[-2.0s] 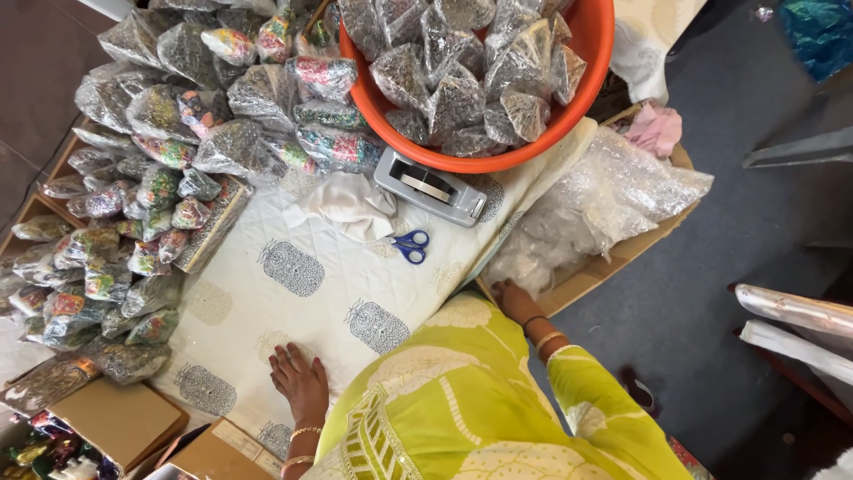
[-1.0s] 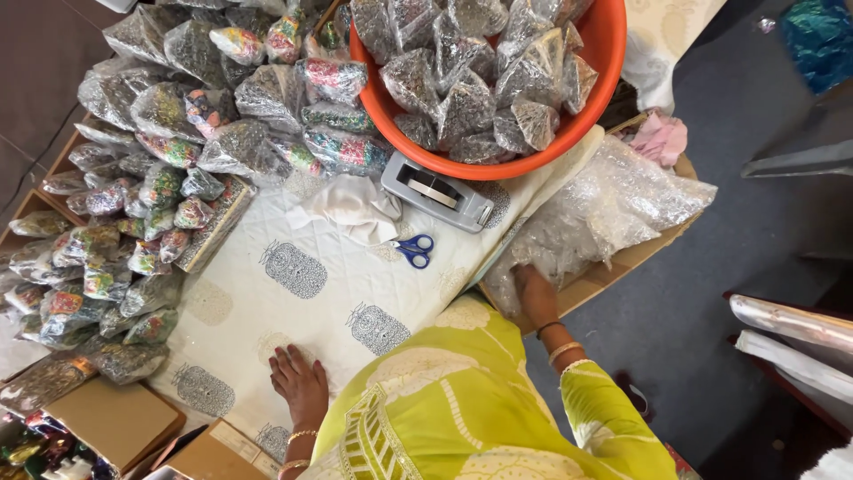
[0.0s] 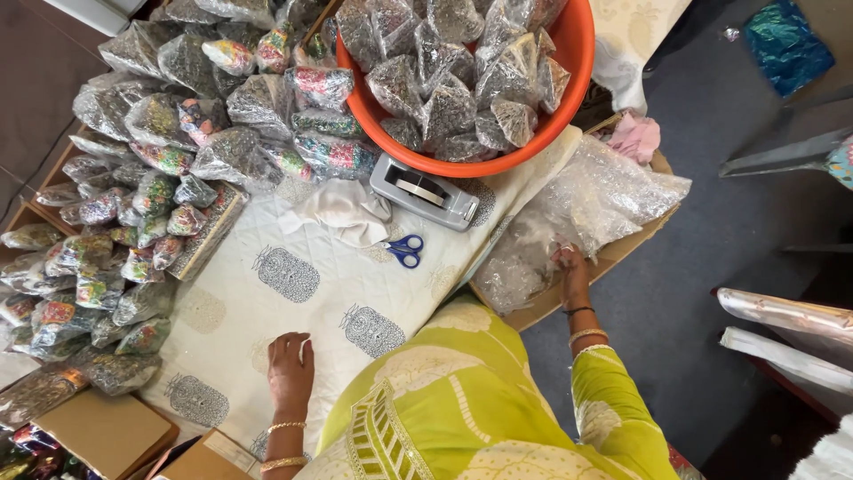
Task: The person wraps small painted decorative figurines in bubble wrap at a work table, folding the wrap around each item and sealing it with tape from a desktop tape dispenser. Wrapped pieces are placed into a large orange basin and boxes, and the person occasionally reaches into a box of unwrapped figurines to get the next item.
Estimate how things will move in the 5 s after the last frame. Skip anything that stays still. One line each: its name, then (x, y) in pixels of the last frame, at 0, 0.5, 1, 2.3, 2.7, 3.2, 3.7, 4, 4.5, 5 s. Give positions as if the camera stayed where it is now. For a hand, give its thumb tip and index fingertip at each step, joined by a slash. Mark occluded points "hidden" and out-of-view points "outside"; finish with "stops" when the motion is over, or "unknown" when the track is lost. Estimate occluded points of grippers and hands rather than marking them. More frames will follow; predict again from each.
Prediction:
small clear plastic scrap: hidden hidden hidden hidden hidden (462, 286) (423, 272) (460, 276) hidden hidden
left hand: (307, 342)/(307, 337) (333, 337)/(334, 332) (330, 353)/(331, 347) (414, 295)/(415, 290) (440, 294)/(441, 289) (450, 287)/(450, 257) (406, 282)/(404, 284) (397, 300)/(396, 287) (362, 321)/(365, 314) (358, 322)/(361, 317)
right hand: (563, 248)/(555, 238) (567, 244)/(567, 248) (520, 272)/(528, 252) (548, 245)/(555, 243) (558, 247)/(563, 245) (476, 267)/(465, 252) (444, 259)/(439, 252) (464, 274)/(465, 267) (545, 281)/(552, 277) (529, 298)/(527, 278)

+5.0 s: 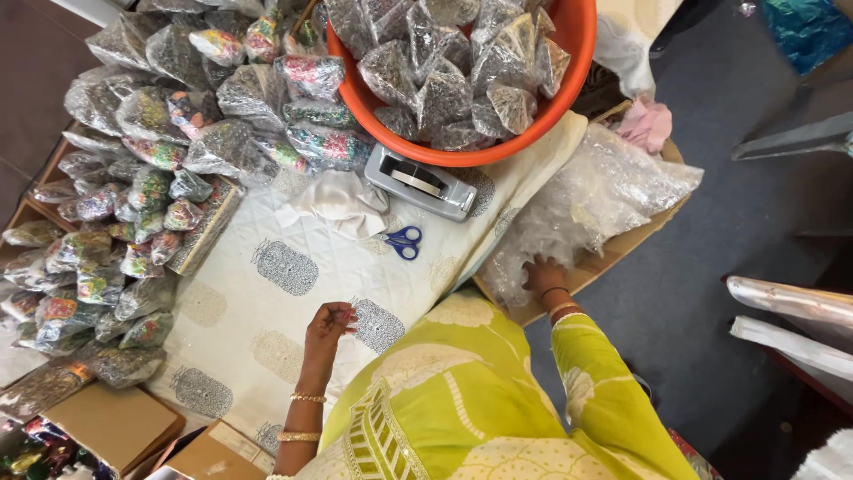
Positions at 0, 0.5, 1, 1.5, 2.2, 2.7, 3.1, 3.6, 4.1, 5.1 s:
clear bubble wrap piece: hidden hidden (529, 213) (510, 243) (404, 251) (360, 293) (342, 301) (299, 313) (292, 327) (291, 348)
left hand: (347, 313)/(350, 308) (329, 328)/(333, 322) (334, 315)/(337, 309) (459, 282)/(462, 242) (392, 258)/(401, 241) (345, 294)/(352, 275) (332, 309)/(337, 289) (293, 320)/(292, 308) (295, 331)/(295, 321) (295, 350)/(292, 341)
right hand: (524, 287)/(523, 267) (486, 227)/(497, 211) (541, 230)/(537, 216) (535, 252)/(528, 239) (505, 279)/(501, 270) (494, 282)/(485, 263) (457, 272)/(455, 263) (471, 241)/(469, 233) (516, 282)/(515, 272) (519, 285)/(523, 287)

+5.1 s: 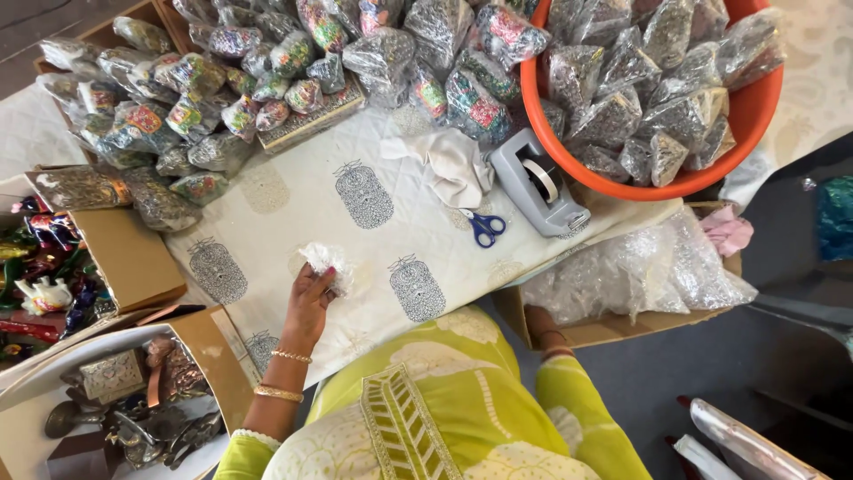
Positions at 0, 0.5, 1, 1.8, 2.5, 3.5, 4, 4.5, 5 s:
clear bubble wrap piece: (327, 267) (334, 250) (334, 255) (340, 249) (363, 236) (344, 252) (348, 259) (336, 250) (342, 258)
left hand: (331, 271)/(329, 260) (335, 256)/(334, 244) (323, 262)/(324, 255) (310, 264)/(300, 247) (285, 256)/(281, 249) (323, 263)/(320, 245) (318, 257)/(312, 257) (309, 257)/(297, 245) (319, 249)/(317, 243)
right hand: (519, 310)/(520, 313) (522, 274)/(523, 285) (346, 257)/(346, 246) (361, 237)/(366, 237) (390, 222)/(383, 213) (360, 229)/(363, 232) (376, 232)/(376, 219) (350, 245)/(350, 227) (351, 242)/(357, 242)

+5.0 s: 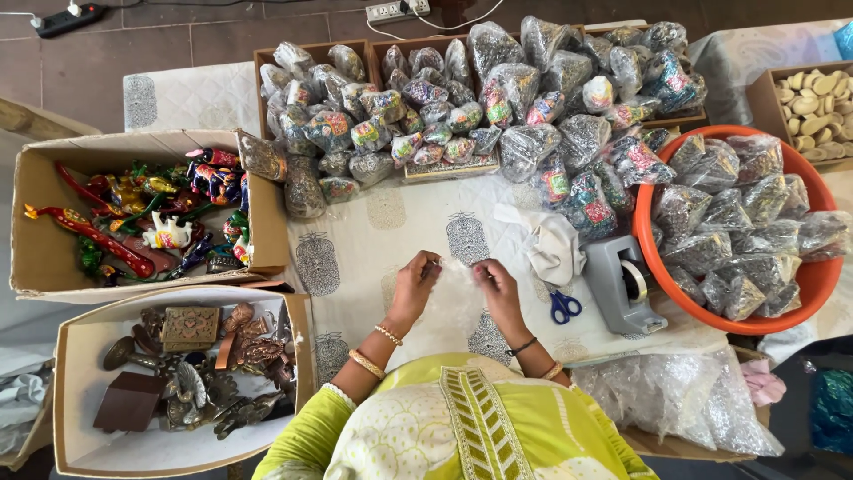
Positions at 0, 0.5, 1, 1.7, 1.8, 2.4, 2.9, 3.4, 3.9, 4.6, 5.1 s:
blue-handled scissors: (561, 305) (561, 305) (561, 305) (561, 305) (561, 305) (561, 305) (561, 305) (561, 305) (564, 309) (521, 302) (469, 294)
clear bubble wrap piece: (454, 283) (450, 280) (446, 279) (458, 274) (457, 274) (458, 275) (471, 276) (483, 272) (471, 277) (470, 276) (462, 269)
left hand: (439, 268)/(438, 263) (431, 260)/(425, 263) (408, 255)/(409, 262) (442, 259)/(435, 259) (440, 260)/(432, 262) (441, 261)/(434, 263) (431, 259)/(443, 257) (452, 290)/(472, 288) (460, 286)/(461, 271) (451, 298)/(459, 265) (452, 297)/(458, 267)
right hand: (469, 273)/(471, 275) (455, 281)/(466, 260) (490, 256)/(483, 254) (475, 266)/(481, 249) (481, 265)/(480, 248) (487, 254)/(480, 252) (508, 275)/(513, 260) (517, 280)/(507, 269) (572, 311)/(572, 295) (529, 310)/(527, 289) (476, 288)/(464, 292)

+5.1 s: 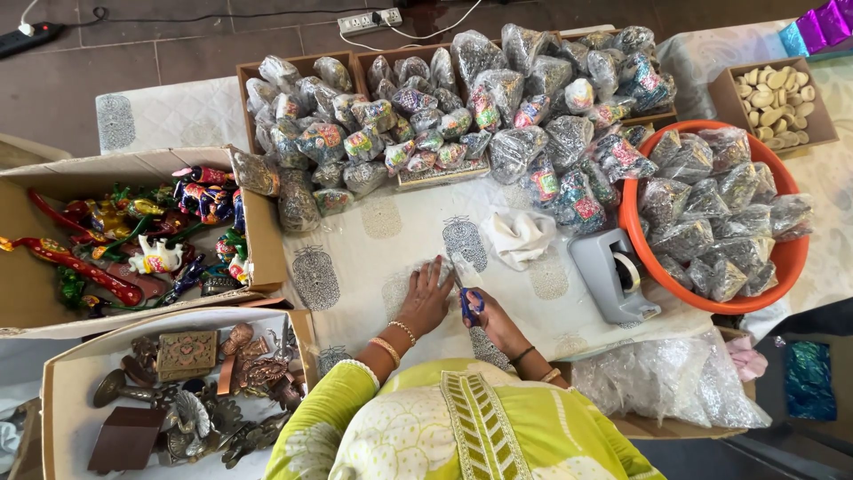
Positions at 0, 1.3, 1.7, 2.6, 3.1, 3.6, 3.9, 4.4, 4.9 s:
blue-handled scissors: (468, 299) (490, 280) (539, 301) (549, 303) stops
clear bubble wrap piece: (456, 275) (455, 275) (452, 276) (453, 267) (441, 265) (428, 271) (428, 268) (427, 271) (451, 263)
crumpled white cloth: (521, 237) (521, 237) (521, 237) (521, 237) (531, 229) stops
left hand: (447, 303)/(452, 272) (451, 308)/(442, 270) (448, 312)/(446, 271) (446, 300)/(445, 293) (441, 304)/(433, 274) (412, 302)/(414, 288) (427, 284)/(406, 262) (406, 297)/(408, 275) (438, 282)/(452, 260)
right hand: (472, 292)/(459, 297) (485, 290)/(485, 268) (536, 311)/(541, 293) (486, 235)/(491, 229) (481, 238)/(486, 233) (438, 284)/(439, 246) (435, 292)/(437, 243) (441, 284)/(435, 246) (463, 293)/(460, 275)

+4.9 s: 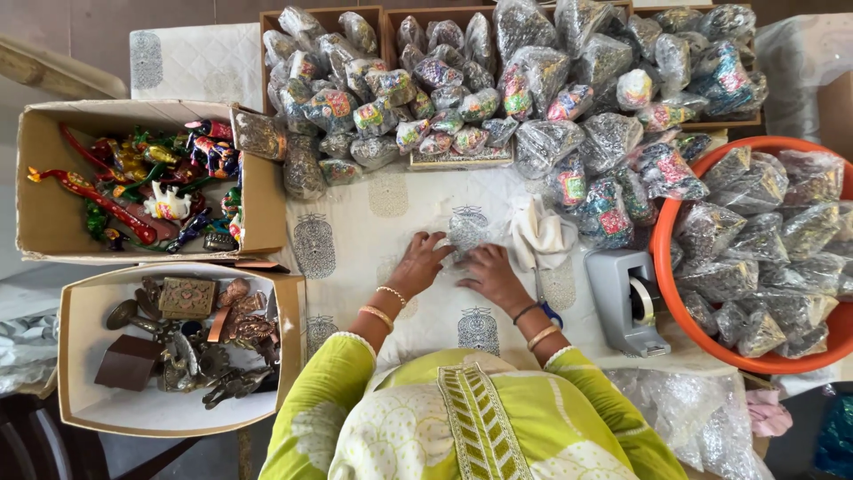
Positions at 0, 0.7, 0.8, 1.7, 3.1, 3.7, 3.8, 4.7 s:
left hand: (437, 268)/(455, 247) (437, 260)/(437, 253) (460, 258)/(448, 233) (453, 301)/(463, 245) (450, 297)/(461, 247) (449, 296)/(460, 245) (448, 296)/(460, 245) (456, 278)/(440, 226)
right hand: (459, 284)/(459, 266) (488, 274)/(487, 264) (488, 269)/(495, 239) (489, 258)/(477, 256) (480, 259)/(476, 248) (498, 239)/(495, 234) (527, 221)/(523, 217) (480, 238)/(483, 226)

